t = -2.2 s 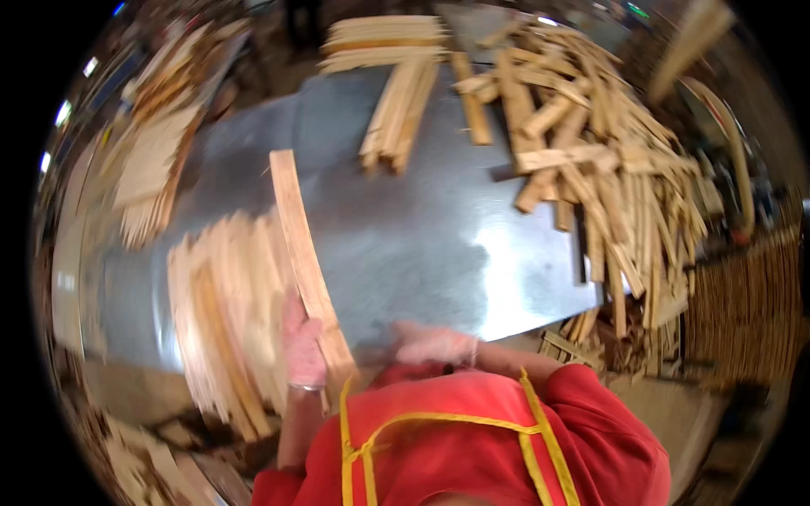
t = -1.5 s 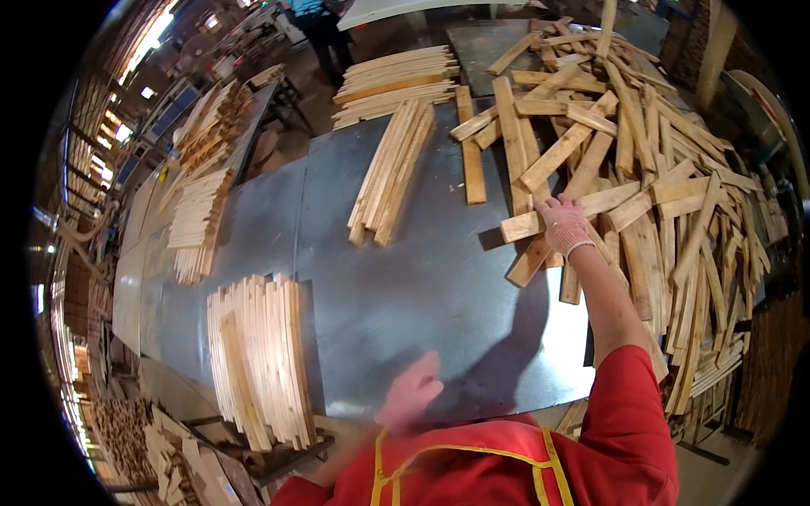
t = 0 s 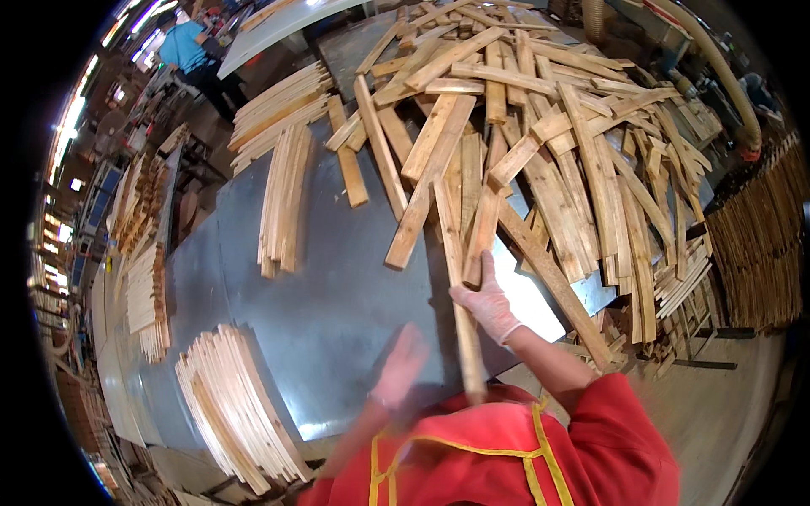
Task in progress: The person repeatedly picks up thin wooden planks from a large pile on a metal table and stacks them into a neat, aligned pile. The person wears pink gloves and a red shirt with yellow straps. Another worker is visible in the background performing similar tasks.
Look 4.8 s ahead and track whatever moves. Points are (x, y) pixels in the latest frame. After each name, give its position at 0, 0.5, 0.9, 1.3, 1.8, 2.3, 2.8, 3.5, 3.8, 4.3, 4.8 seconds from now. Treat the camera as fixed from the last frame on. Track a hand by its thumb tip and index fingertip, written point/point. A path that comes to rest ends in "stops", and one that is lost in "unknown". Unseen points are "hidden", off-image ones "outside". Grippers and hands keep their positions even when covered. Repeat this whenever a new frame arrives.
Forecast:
wooden plank: (458, 288) (332, 354) (266, 404) (265, 399) hidden hidden hidden hidden hidden hidden hidden
wooden plank: (486, 221) (486, 221) (477, 213) (438, 254) (436, 272) (308, 324) (314, 356) (316, 361) (300, 396) (313, 379) (281, 394)
wooden plank: hidden (468, 282) (468, 282) (420, 298) (395, 316) (329, 345) (320, 364) (320, 363) (308, 398) (316, 376) (279, 395)
wooden plank: hidden hidden (440, 303) (440, 303) (456, 330) (332, 357) (263, 416) (259, 405) (217, 457) (240, 438) (255, 414)
wooden plank: hidden hidden hidden (504, 211) (504, 211) (504, 211) (504, 211) (394, 287) (336, 364) (308, 384) (286, 394)
wooden plank: hidden hidden hidden hidden hidden hidden hidden hidden hidden (497, 280) (529, 252)
left hand: (425, 351)/(411, 327) (357, 404)/(351, 388) (295, 436)/(272, 421) (379, 347)/(350, 318) (397, 349)/(381, 316) (338, 375)/(325, 354) (340, 405)/(315, 388) (361, 415)/(328, 400) (324, 428)/(336, 414) (347, 407)/(311, 394) (303, 420)/(283, 410)
right hand: (453, 290)/(489, 252) (491, 269)/(506, 252) (461, 233)/(499, 228) (407, 316)/(417, 299) (504, 336)/(500, 285) (389, 319)/(401, 313) (358, 348)/(361, 324) (420, 331)/(428, 288) (371, 405)/(365, 382) (354, 438)/(345, 418) (527, 244)/(533, 227)

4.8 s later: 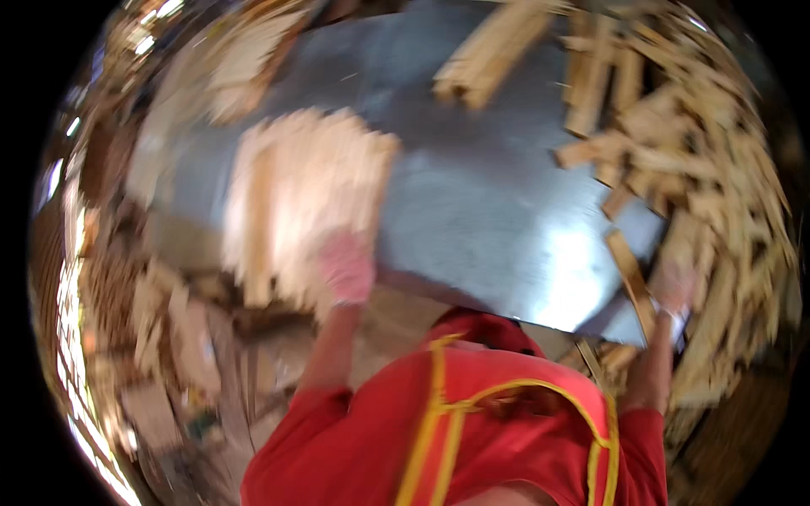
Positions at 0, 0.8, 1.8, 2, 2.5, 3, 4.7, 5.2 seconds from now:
wooden plank: (676, 259) (489, 211) (375, 233) (375, 233) hidden hidden hidden hidden
wooden plank: (632, 283) (632, 283) (632, 283) (627, 282) (466, 266) (393, 227) (400, 193) (423, 204)
wooden plank: hidden (683, 261) (663, 279) (641, 279) (466, 265) (376, 235) (398, 192) (417, 204)
wooden plank: hidden hidden hidden hidden (630, 273) (630, 273) (526, 199) (440, 205)
left hand: (366, 254)/(351, 232) (474, 251)/(468, 241) (494, 330)/(500, 296) (487, 324)/(493, 294) (380, 356)/(379, 350) (338, 328)/(345, 330) (393, 261)/(388, 232) (421, 272)/(408, 247)
right hand: (670, 252)/(679, 244) (494, 300)/(497, 282) (640, 362)/(665, 341) (652, 344)/(670, 320) (519, 340)/(537, 304) (390, 271)/(404, 248) (501, 220)/(503, 214) (422, 289)/(428, 282)

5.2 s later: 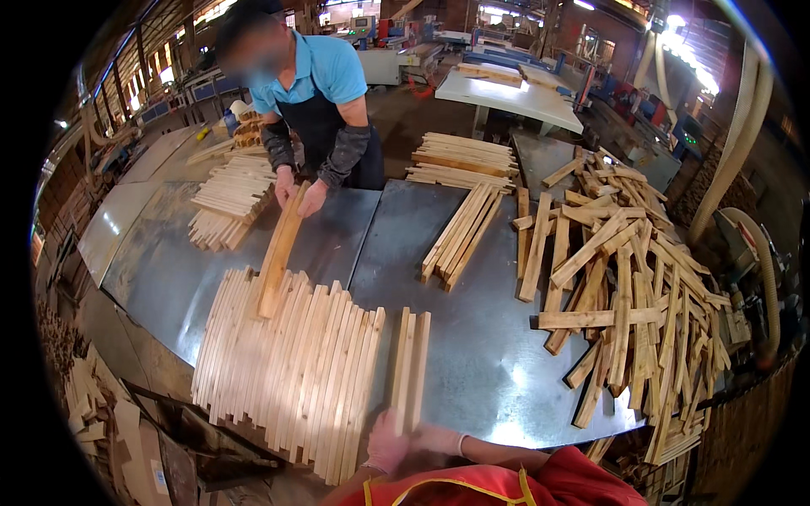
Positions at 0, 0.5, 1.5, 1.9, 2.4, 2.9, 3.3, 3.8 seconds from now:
wooden plank: (621, 314) (621, 314) (602, 325) (523, 347) (384, 397) hidden hidden hidden
wooden plank: (597, 319) (597, 319) (597, 319) (584, 329) (503, 383) (441, 386) (382, 404) hidden
wooden plank: hidden hidden hidden hidden (628, 349) (628, 349) (619, 351) (562, 369)
left hand: (410, 432)/(394, 411) (394, 444)/(387, 444) (483, 432)/(467, 401) (480, 419)/(468, 391) (368, 456)/(354, 435) (419, 438)/(413, 419) (422, 442)/(410, 412) (513, 426)/(508, 399)
right hand: (407, 447)/(408, 442) (403, 409)/(410, 407) (552, 393)/(566, 377) (600, 334)/(598, 320) (501, 404)/(495, 399) (502, 408)/(501, 393) (597, 390)/(615, 377) (624, 365)/(640, 354)

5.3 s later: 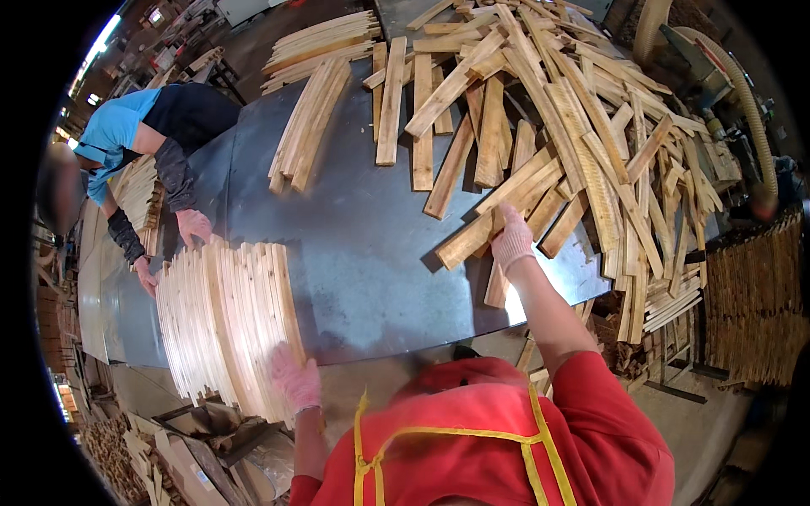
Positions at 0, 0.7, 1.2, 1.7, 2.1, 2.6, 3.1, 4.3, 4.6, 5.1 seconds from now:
wooden plank: (501, 213) (332, 296) (286, 322) hidden hidden hidden hidden hidden hidden hidden
wooden plank: (513, 186) (399, 295) (299, 319) hidden hidden hidden hidden hidden hidden hidden
wooden plank: hidden (506, 223) (506, 223) (492, 215) (451, 238) (324, 306) (302, 320) hidden hidden hidden
wooden plank: hidden (617, 219) (617, 219) (617, 219) (612, 225) (443, 277) (318, 316) (325, 333) hidden hidden
wooden plank: hidden hidden hidden hidden hidden hidden hidden (468, 265) (409, 282) (321, 327)
wooden plank: hidden hidden hidden hidden hidden hidden hidden (484, 253) (426, 285) (332, 327)
left hand: (310, 361)/(280, 344) (358, 339)/(349, 340) (334, 373)/(308, 350) (410, 340)/(392, 303) (412, 319)/(398, 287) (341, 382)/(323, 362) (340, 372)/(315, 350) (472, 308)/(471, 277) (406, 347)/(385, 315) (341, 357)/(314, 338)
right hand: (503, 205)/(502, 204) (393, 329)/(397, 320) (315, 347)/(317, 326) (458, 299)/(472, 270) (599, 238)/(614, 211) (437, 269)/(439, 270) (344, 320)/(353, 302) (480, 269)/(478, 253) (417, 334)/(416, 325) (470, 258)/(467, 248)

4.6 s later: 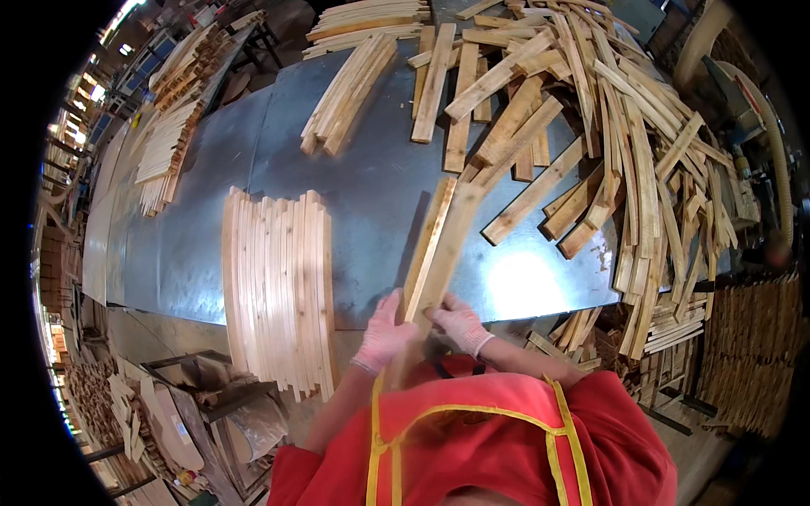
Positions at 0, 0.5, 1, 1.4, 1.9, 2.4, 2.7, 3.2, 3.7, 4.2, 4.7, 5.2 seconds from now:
wooden plank: (427, 259) (330, 292) hidden hidden hidden hidden hidden hidden hidden hidden hidden hidden
wooden plank: (442, 266) (340, 293) hidden hidden hidden hidden hidden hidden hidden hidden hidden hidden
wooden plank: (513, 149) (513, 149) (520, 142) (529, 181) (451, 266) (343, 281) (345, 273) hidden hidden hidden hidden hidden
wooden plank: hidden hidden (611, 130) (554, 200) (484, 251) (353, 283) (347, 289) hidden hidden hidden hidden hidden
wooden plank: hidden hidden hidden hidden (580, 93) (580, 93) (577, 73) (561, 129) (420, 229) (360, 271) (344, 271) hidden
wooden plank: hidden hidden hidden hidden hidden (592, 84) (591, 71) (577, 122) (482, 225) (369, 252) (368, 244) (368, 244)
ridged wooden plank: hidden hidden hidden hidden hidden (662, 121) (662, 121) (566, 153) (466, 265) (396, 291) (436, 275) (382, 258)
wooden plank: hidden hidden hidden hidden hidden hidden hidden hidden hidden (602, 181) (603, 195) (581, 221)
left hand: (412, 324)/(397, 289) (344, 325)/(321, 302) (471, 219)/(461, 186) (502, 287)/(496, 257) (431, 357)/(424, 322) (365, 338)/(340, 312) (357, 343)/(338, 318) (414, 305)/(399, 280) (427, 315)/(423, 309) (377, 340)/(352, 316) (397, 306)/(383, 276) (391, 324)/(370, 297)
right hand: (426, 313)/(425, 304) (490, 245)/(488, 236) (603, 160)/(617, 147) (528, 252)/(540, 237) (474, 253)/(480, 250) (367, 277)/(368, 263) (562, 141)/(590, 134) (529, 219)/(525, 207) (455, 313)/(461, 311) (407, 320)/(402, 308) (594, 185)/(623, 175) (579, 228)/(575, 222)

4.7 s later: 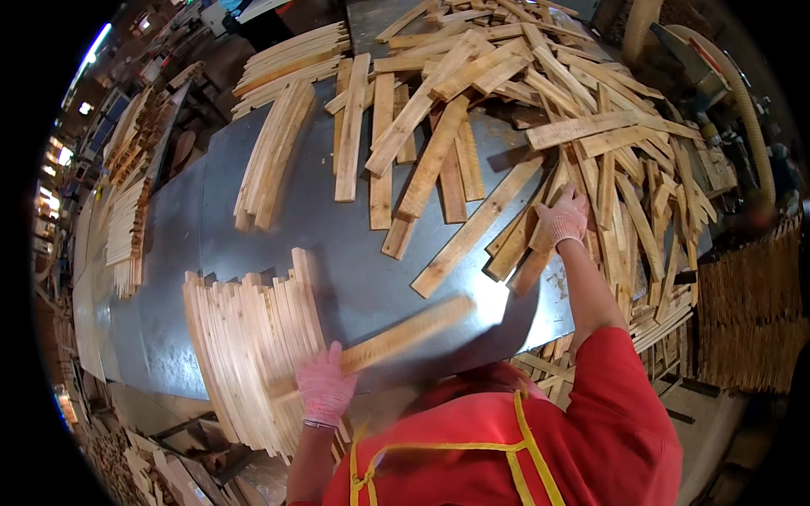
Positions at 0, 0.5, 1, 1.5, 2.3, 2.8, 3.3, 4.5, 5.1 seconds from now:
ridged wooden plank: (377, 347) (326, 333) (321, 333) hidden hidden hidden hidden hidden hidden
wooden plank: (553, 218) (521, 267) (347, 328) (335, 337) hidden hidden hidden hidden hidden
wooden plank: hidden (579, 205) (579, 205) (589, 285) (400, 303) (339, 337) hidden hidden hidden
wooden plank: hidden hidden (515, 323) (515, 323) (415, 289) (315, 361) (372, 334) (320, 348) (335, 361)
wooden plank: (478, 225) (478, 225) (478, 225) (478, 225) (478, 225) (478, 225) (475, 231) (349, 351) (360, 347)
left hand: (352, 373)/(335, 345) (353, 386)/(327, 366) (387, 353)/(378, 340) (346, 369)/(318, 343) (440, 376)/(420, 341) (337, 397)/(341, 372) (364, 367)/(377, 357) (350, 419)/(329, 401) (330, 459)/(317, 464)
right hand: (544, 203)/(577, 184) (527, 266)/(523, 258) (398, 409)/(399, 371) (575, 288)/(602, 268) (406, 309)/(407, 271) (352, 360)/(352, 359) (441, 248)/(449, 225) (351, 366)/(359, 336) (354, 350)/(358, 314)

